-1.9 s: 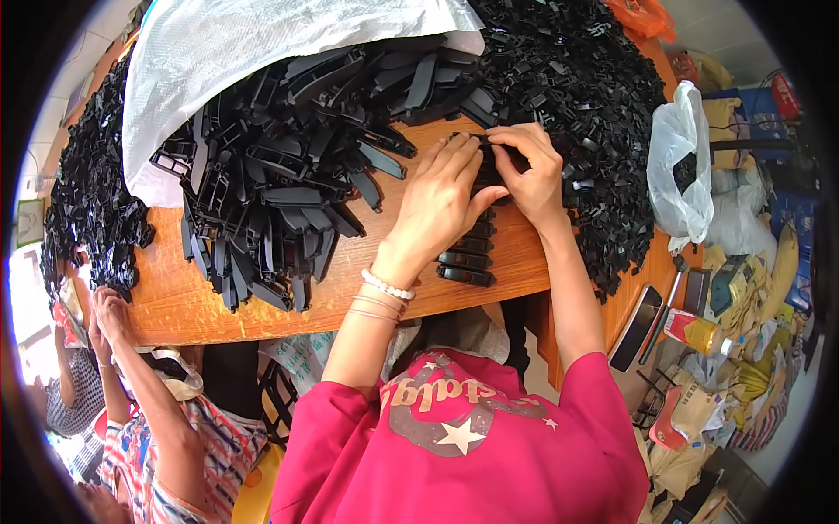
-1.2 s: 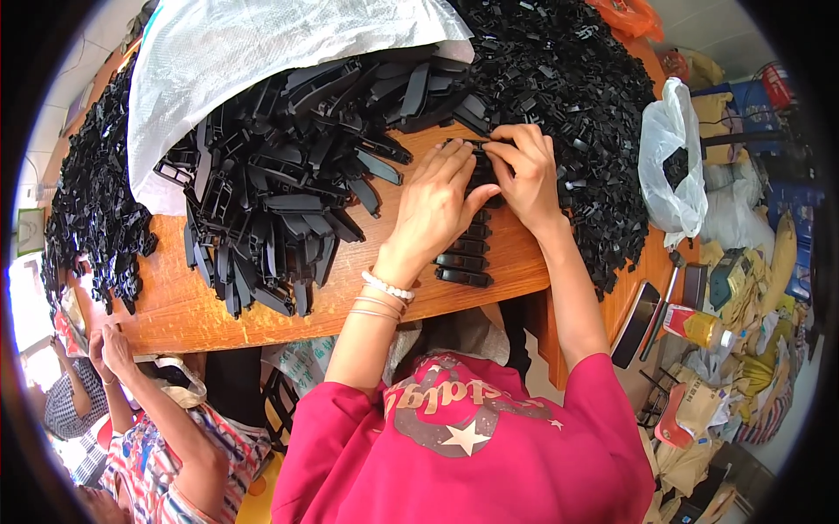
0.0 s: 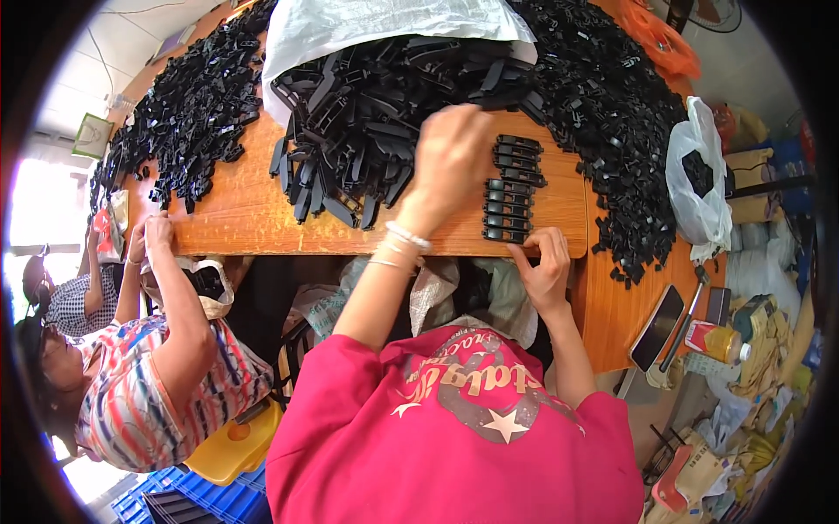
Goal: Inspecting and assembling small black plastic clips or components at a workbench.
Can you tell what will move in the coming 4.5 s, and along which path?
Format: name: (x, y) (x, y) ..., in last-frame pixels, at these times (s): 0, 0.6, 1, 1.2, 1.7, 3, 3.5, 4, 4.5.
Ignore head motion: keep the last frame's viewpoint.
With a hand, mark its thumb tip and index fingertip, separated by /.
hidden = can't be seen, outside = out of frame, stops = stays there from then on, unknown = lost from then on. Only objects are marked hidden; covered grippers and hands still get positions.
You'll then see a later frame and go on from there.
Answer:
long black plastic clip: hidden (395, 111) (523, 230) (531, 238) (553, 305) (506, 235) (513, 235) stops
left hand: (477, 140)/(483, 117) (391, 128)/(399, 122) (500, 249)/(511, 232) (513, 262)/(508, 246) (530, 308)/(529, 310) (491, 263)/(498, 249) (494, 263)/(497, 250) (498, 255)/(496, 250) (507, 266)/(504, 237)
right hand: (511, 245)/(530, 248) (532, 250)/(542, 251) (540, 226)/(504, 224) (532, 249)/(511, 223) (605, 284)/(548, 257) (594, 221)/(549, 240) (595, 211)/(551, 231) (587, 185)/(549, 211) (586, 169)/(550, 199)

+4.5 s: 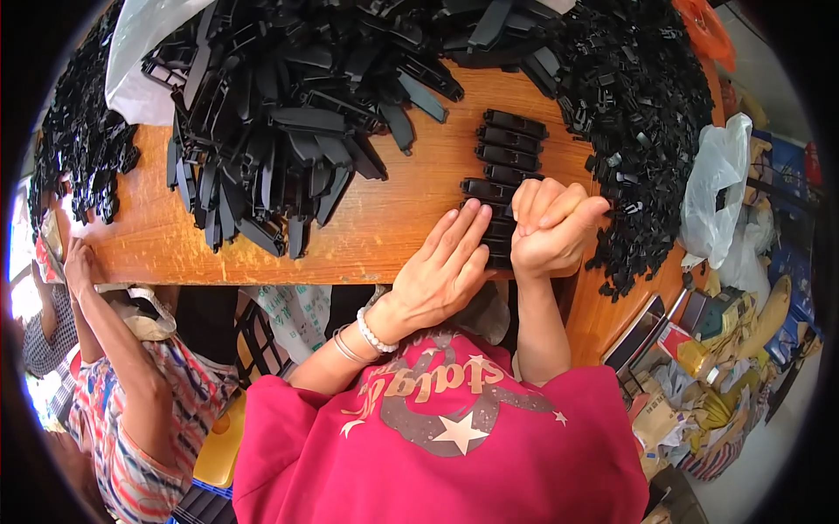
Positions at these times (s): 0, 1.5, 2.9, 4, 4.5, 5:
long black plastic clip: (498, 262) (498, 262) hidden (484, 251) hidden hidden
left hand: (482, 271)/(482, 246) (506, 276)/(501, 215) (541, 271)/(505, 181) (532, 195)/(538, 129) (460, 326)/(465, 305) (507, 300)/(519, 262)
right hand: (615, 201)/(555, 222) (642, 174)/(582, 191) (645, 118)/(591, 141) (473, 305)/(469, 286) (544, 269)/(516, 262) (561, 292)/(559, 269)

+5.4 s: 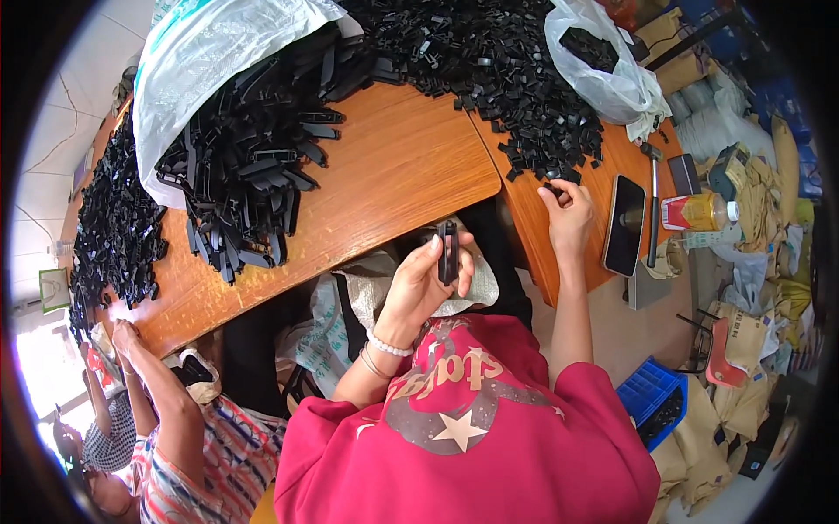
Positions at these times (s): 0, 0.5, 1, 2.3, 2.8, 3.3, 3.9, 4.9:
long black plastic clip: (448, 252) (440, 251) (435, 259) (387, 169) (384, 162) stops
long black plastic clip: hidden hidden hidden (300, 179) (347, 205) (339, 199) (410, 220) (402, 172)
small black plastic insert: (553, 190) (551, 188) (456, 227) hidden hidden hidden hidden hidden
small black plastic insert: hidden hidden hidden hidden (506, 129) (530, 126) (416, 190) hidden
left hand: (430, 231)/(469, 235) (428, 230)/(467, 227) (434, 238)/(469, 226) (278, 181)/(279, 163) (343, 224)/(346, 193) (349, 201)/(336, 207) (399, 220)/(418, 192) (270, 168)/(273, 163)
right hand: (542, 189)/(554, 184) (549, 183)/(551, 177) (478, 225)/(470, 205) (426, 172)/(423, 157) (496, 129)/(505, 124) (518, 113)/(518, 109) (427, 204)/(421, 187) (421, 179)/(422, 163)

